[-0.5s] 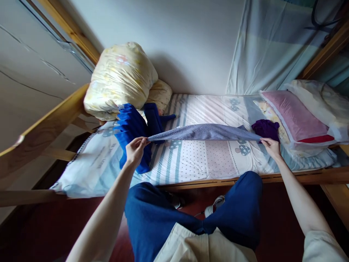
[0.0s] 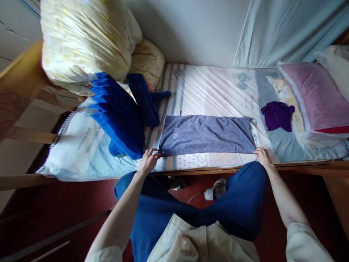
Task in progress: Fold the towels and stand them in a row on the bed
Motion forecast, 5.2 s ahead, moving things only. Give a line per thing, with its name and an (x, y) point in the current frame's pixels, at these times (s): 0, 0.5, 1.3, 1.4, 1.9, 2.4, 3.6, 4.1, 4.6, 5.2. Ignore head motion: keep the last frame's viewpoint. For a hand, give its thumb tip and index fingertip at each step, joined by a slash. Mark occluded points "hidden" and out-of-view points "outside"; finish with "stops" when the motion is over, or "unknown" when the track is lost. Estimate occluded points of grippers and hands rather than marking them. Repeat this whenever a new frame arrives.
blue-gray towel: (207, 135) (208, 137) (205, 140) (205, 140) (205, 140) (205, 140) (200, 135) (198, 131) stops
left hand: (159, 155)/(161, 156) (155, 160)/(162, 158) (192, 142)/(192, 135) (193, 145)/(193, 138) (192, 147)/(191, 139) (193, 147)/(192, 139) (193, 147)/(192, 139) (194, 147)/(192, 139) (194, 147)/(193, 139) (179, 149)/(184, 142)
right hand: (256, 153)/(252, 154) (256, 156)/(253, 157) (208, 139)/(206, 133) (194, 139)/(193, 130) (191, 145)/(188, 138) (218, 141)/(217, 134) (251, 129)/(251, 130) (246, 138)/(248, 133) (199, 145)/(202, 137) (200, 146)/(203, 137)

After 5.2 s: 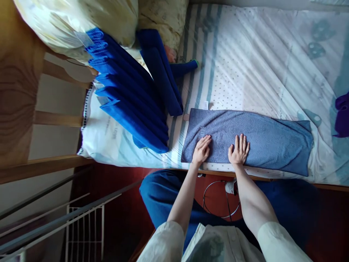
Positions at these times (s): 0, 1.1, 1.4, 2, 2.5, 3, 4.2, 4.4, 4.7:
blue-gray towel: (243, 139) (244, 141) (230, 141) stops
left hand: (207, 146)/(212, 138) (196, 104)/(197, 107) (202, 120)/(201, 111) (203, 130)/(200, 118) (203, 130)/(199, 118) (203, 130)/(200, 117) (221, 123)/(221, 110) stops
right hand: (232, 146)/(236, 135) (231, 146)/(235, 135) (231, 146)/(236, 135) (250, 140)/(245, 133) (274, 123)/(273, 124) (263, 123)/(260, 116) (274, 122)/(269, 116) (301, 123)/(297, 120) (304, 120)/(301, 121)

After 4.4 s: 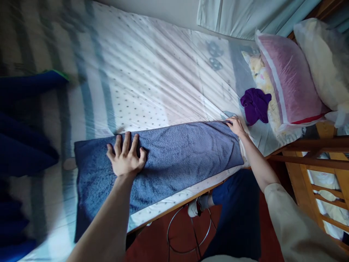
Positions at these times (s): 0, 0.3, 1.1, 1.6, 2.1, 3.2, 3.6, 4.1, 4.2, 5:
blue-gray towel: (168, 162) (167, 161) (184, 161) (184, 161) (184, 161) (184, 161) (184, 161) (184, 161) (184, 161) (181, 160)
left hand: (145, 148)/(138, 132) (145, 148)/(137, 132) (145, 147)/(141, 132) (144, 148)/(137, 133) (144, 148)/(137, 133) (132, 200)/(118, 188) (108, 219)/(84, 217) (152, 210)/(150, 194) (161, 199)/(165, 183) (177, 129)/(180, 123)
right hand: (227, 121)/(224, 119) (229, 118)/(227, 119) (221, 121)/(228, 116) (229, 146)/(229, 136) (223, 144)/(227, 135) (192, 170)/(193, 157) (197, 175)/(194, 165) (189, 189)/(187, 186) (188, 188)/(187, 186) (188, 183)/(185, 182)

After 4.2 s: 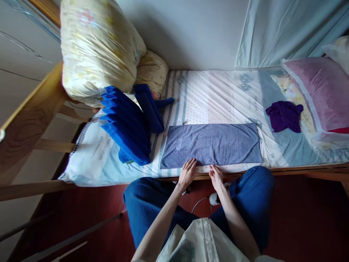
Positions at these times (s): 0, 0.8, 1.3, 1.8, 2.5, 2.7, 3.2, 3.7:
blue-gray towel: (211, 145) (210, 144) (211, 144) (214, 145) (218, 166) (215, 175) (205, 211) (205, 199)
left hand: (194, 167)/(198, 159) (211, 127)/(214, 124) (213, 123)/(213, 123) (206, 109)/(205, 110) (163, 135)/(162, 122) (154, 139)/(155, 132) (133, 190)/(146, 170) (155, 166)/(159, 154)
right hand: (211, 164)/(211, 165) (212, 163)/(210, 164) (213, 164)/(212, 166) (247, 153)/(244, 152) (277, 141)/(275, 132) (278, 148)/(274, 137) (279, 183)/(271, 166) (258, 167)/(258, 155)

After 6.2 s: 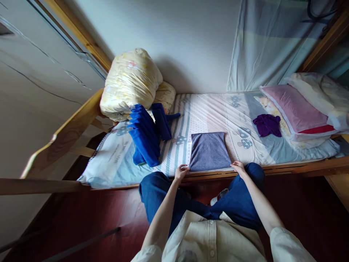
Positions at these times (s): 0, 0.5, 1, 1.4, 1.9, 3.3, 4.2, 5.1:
right hand: (230, 164)/(233, 164) (227, 159)/(230, 159) (222, 138)/(223, 138) (222, 132)/(223, 136) (221, 130)/(221, 131) (225, 165)/(228, 160) (229, 163)/(227, 163) (228, 164)/(228, 163)

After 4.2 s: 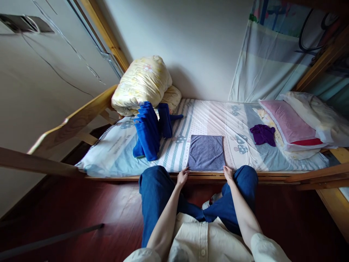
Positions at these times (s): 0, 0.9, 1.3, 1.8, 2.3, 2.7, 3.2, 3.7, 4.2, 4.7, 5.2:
left hand: (189, 171)/(189, 167) (187, 166)/(188, 165) (189, 161)/(187, 162) (186, 166)/(186, 167) (186, 165)/(186, 167) (186, 165)/(186, 167) (186, 164)/(186, 165) (187, 164)/(186, 165) (193, 169)/(194, 161) (190, 171)/(196, 163) (186, 172)/(192, 167)
right hand: (224, 166)/(222, 166) (223, 166)/(223, 165) (221, 161)/(222, 161) (222, 165)/(221, 166) (222, 165)/(222, 167) (222, 164)/(223, 166) (222, 162)/(223, 164) (221, 163)/(222, 164) (219, 163)/(218, 160) (220, 167)/(215, 164) (223, 170)/(218, 167)

